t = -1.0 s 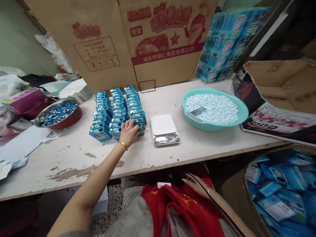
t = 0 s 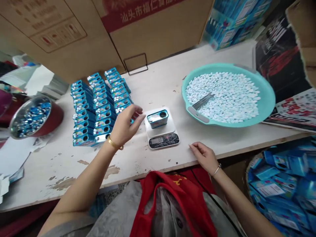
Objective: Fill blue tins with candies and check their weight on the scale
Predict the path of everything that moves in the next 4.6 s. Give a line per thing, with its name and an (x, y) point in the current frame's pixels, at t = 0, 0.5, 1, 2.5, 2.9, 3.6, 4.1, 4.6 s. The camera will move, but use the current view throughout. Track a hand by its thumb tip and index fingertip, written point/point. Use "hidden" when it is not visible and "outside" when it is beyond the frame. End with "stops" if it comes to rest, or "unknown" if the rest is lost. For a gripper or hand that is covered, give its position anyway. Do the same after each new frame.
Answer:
blue candy tin: (158, 119) (158, 119) (158, 119) (196, 75) (194, 76) (158, 111) (160, 116) (160, 116)
handful of white candies: hidden hidden hidden hidden hidden (195, 119) (187, 149) (190, 153)
left hand: (146, 118)/(145, 114) (149, 143)/(147, 139) (157, 129)/(145, 115) (197, 83)/(204, 81) (193, 86)/(200, 82) (160, 115)/(156, 109) (179, 152)/(182, 143) (188, 156)/(187, 156)
right hand: (191, 146)/(191, 150) (192, 151)/(192, 153) (189, 133)/(182, 131) (215, 79)/(218, 76) (213, 80)/(216, 76) (200, 111)/(196, 107) (187, 141)/(180, 137) (187, 146)/(182, 141)

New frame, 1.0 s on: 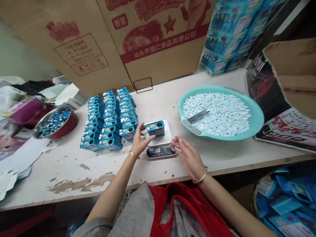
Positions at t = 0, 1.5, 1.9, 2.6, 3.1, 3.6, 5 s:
blue candy tin: (156, 129) (188, 94) (186, 94) (156, 122) (157, 126) (157, 126) (151, 85)
handful of white candies: hidden hidden hidden (187, 129) (181, 158) (185, 164) (182, 147)
left hand: (154, 137)/(146, 125) (188, 100)/(194, 98) (184, 102)/(190, 99) (158, 125)/(154, 120) (173, 159)/(175, 151) (181, 165)/(181, 166) (149, 89)/(151, 79)
right hand: (181, 142)/(176, 140) (204, 97)/(206, 95) (203, 98)/(203, 95) (191, 123)/(187, 119) (182, 151)/(175, 147) (182, 157)/(178, 151) (180, 144)/(179, 143)

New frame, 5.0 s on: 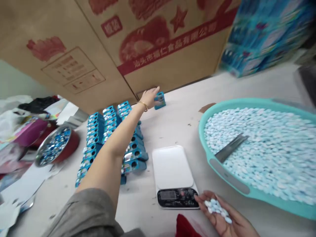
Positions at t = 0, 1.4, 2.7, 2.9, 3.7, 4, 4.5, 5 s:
handful of white candies: (217, 209) (225, 231) (201, 210) (201, 206) (209, 212) (206, 206) outside outside
left hand: (157, 105)/(158, 92) (150, 167)/(147, 157) (178, 172)/(177, 169) (194, 195)/(197, 184) (198, 206)/(201, 208) (182, 172)/(185, 168) outside outside
right hand: (213, 203)/(209, 197) (220, 215)/(211, 208) (198, 195)/(189, 190) (201, 189)/(192, 185) (204, 192)/(197, 185) (206, 190)/(197, 182) outside/(217, 232) (212, 226)/(207, 222)

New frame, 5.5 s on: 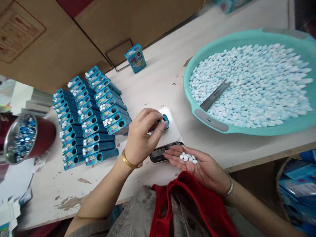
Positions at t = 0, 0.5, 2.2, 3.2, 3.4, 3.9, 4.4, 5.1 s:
blue candy tin: (119, 126) (119, 126) (119, 126) (119, 126) (119, 126) (119, 126) (119, 126) (200, 82)
handful of white candies: (188, 158) (207, 177) (202, 176) (204, 179) (204, 179) (203, 181) (188, 151) (231, 98)
left hand: (165, 123)/(166, 121) (210, 189)/(206, 178) (125, 100)/(124, 95) (187, 167)/(184, 154) (203, 185)/(201, 174) (204, 186)/(196, 179) (162, 143)/(141, 121) (207, 95)/(223, 86)
right hand: (182, 149)/(173, 148) (195, 165)/(190, 164) (196, 168)/(192, 165) (200, 165)/(191, 164) (197, 164)/(189, 165) (193, 166)/(190, 172) (186, 142)/(179, 139) (235, 80)/(237, 69)

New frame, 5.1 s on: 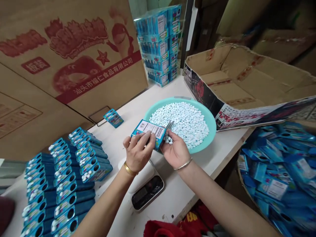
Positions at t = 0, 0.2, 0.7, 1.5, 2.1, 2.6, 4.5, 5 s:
blue candy tin: (149, 134) (148, 135) (135, 167) (117, 128) stops
blue candy tin: (97, 173) (97, 173) (97, 173) (97, 173) (97, 173) (97, 173) (97, 173) (111, 173)
handful of white candies: (168, 139) (168, 138) (166, 173) (179, 203) (162, 196) (162, 190) hidden (176, 207)
left hand: (152, 141)/(156, 136) (151, 142)/(152, 135) (136, 174)/(131, 167) (180, 214)/(179, 211) (158, 204)/(161, 203) (141, 181)/(143, 172) (107, 144)/(104, 140) (114, 176)/(112, 177)
right hand: (166, 129)/(163, 125) (166, 130)/(163, 126) (163, 164)/(157, 160) (171, 195)/(165, 190) (156, 186)/(151, 183) (160, 179)/(152, 178) unknown

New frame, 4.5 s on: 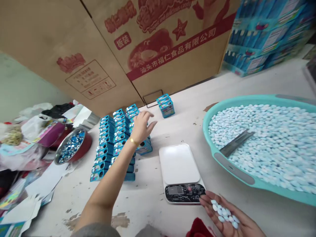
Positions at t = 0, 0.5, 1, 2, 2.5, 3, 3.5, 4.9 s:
blue candy tin: (144, 147) (157, 150) (181, 162) (180, 159) stops
handful of white candies: hidden (226, 229) (236, 234) (231, 233) (211, 209) (197, 197) (188, 187) (217, 216)
left hand: (158, 122)/(156, 117) (160, 156)/(157, 155) (185, 164)/(178, 154) (224, 234)/(225, 230) (172, 164)/(175, 157) (172, 161)/(176, 160) (173, 165)/(176, 165) (179, 163)/(180, 161)

